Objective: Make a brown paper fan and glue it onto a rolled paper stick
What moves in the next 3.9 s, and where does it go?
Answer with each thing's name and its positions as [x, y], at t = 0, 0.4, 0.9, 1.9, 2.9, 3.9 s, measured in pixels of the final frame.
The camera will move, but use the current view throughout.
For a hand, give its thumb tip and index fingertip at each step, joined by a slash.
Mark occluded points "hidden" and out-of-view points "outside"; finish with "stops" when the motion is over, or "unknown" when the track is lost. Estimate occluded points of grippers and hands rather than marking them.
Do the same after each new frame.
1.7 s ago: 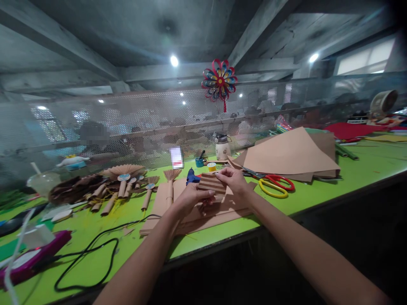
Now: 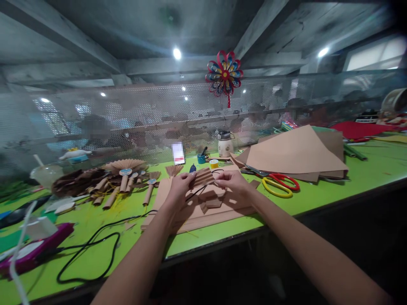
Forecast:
pleated brown paper piece: [204, 178] [205, 177] [210, 180] [216, 189] [208, 173] [208, 177]
left hand: [198, 173]/[196, 180] [200, 173]/[199, 180] [205, 176]/[202, 183] [212, 190]/[208, 193] [206, 179]/[204, 179] [207, 176]/[208, 174]
right hand: [215, 183]/[217, 184] [216, 175]/[220, 184] [216, 174]/[222, 183] [218, 174]/[221, 180] [215, 180]/[213, 180] [214, 185]/[218, 189]

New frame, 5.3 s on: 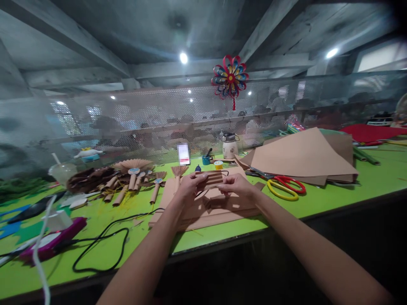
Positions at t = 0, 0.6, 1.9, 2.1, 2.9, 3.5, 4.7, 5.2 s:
pleated brown paper piece: [214, 179] [213, 180] [216, 183] [217, 185] [218, 183] [219, 187] [208, 176] [206, 177]
left hand: [210, 177]/[209, 175] [209, 177]/[208, 174] [212, 179]/[210, 177] [214, 181]/[212, 179] [214, 180]/[212, 181] [218, 184]/[219, 182] [208, 173]/[208, 170] [210, 178]/[209, 174]
right hand: [218, 188]/[224, 193] [220, 180]/[222, 189] [225, 170]/[225, 179] [221, 176]/[223, 184] [225, 172]/[228, 180] [223, 185]/[220, 188] [247, 172]/[243, 172] [277, 187]/[270, 176]

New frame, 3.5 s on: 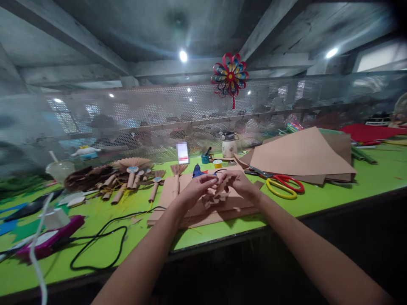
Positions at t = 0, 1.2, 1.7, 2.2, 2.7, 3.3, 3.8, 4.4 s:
pleated brown paper piece: [218, 185] [207, 174] [205, 175] [201, 168] [187, 163] [190, 164] stops
red and yellow handled scissors: [279, 184] [279, 184] [273, 183] [261, 173] [169, 214] [178, 213] [158, 224] [142, 230]
left hand: [217, 182]/[218, 180] [208, 171]/[207, 168] [209, 176]/[208, 172] [204, 170]/[204, 165] [193, 162]/[191, 157] [200, 169]/[197, 161] stops
right hand: [222, 183]/[219, 186] [246, 171]/[242, 170] [275, 186]/[269, 175] [254, 175]/[252, 167] [203, 190]/[210, 190] [204, 189]/[212, 190] [205, 189]/[211, 193] [203, 189]/[209, 193]

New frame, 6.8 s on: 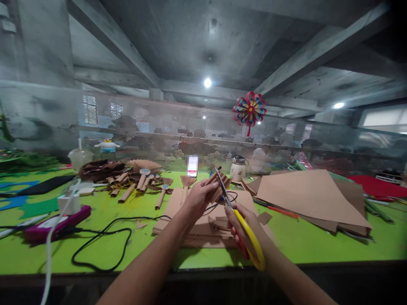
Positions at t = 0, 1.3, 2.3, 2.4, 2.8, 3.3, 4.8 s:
pleated brown paper piece: [218, 186] [219, 191] [220, 194] stops
left hand: [220, 185]/[222, 181] [221, 183]/[225, 182] [224, 185]/[227, 186] stops

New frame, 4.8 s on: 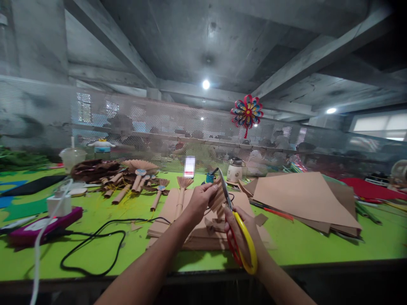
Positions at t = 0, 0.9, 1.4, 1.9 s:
pleated brown paper piece: [217, 197] [213, 193] [218, 197] [222, 205]
red and yellow handled scissors: [236, 227] [282, 211] [292, 213] [292, 213]
left hand: [221, 187]/[223, 190] [219, 189]/[218, 191] [227, 199]/[222, 202] [232, 209]/[225, 213]
right hand: [225, 209]/[225, 216] [281, 209]/[279, 202] [257, 196]/[255, 197] [231, 198]/[227, 201]

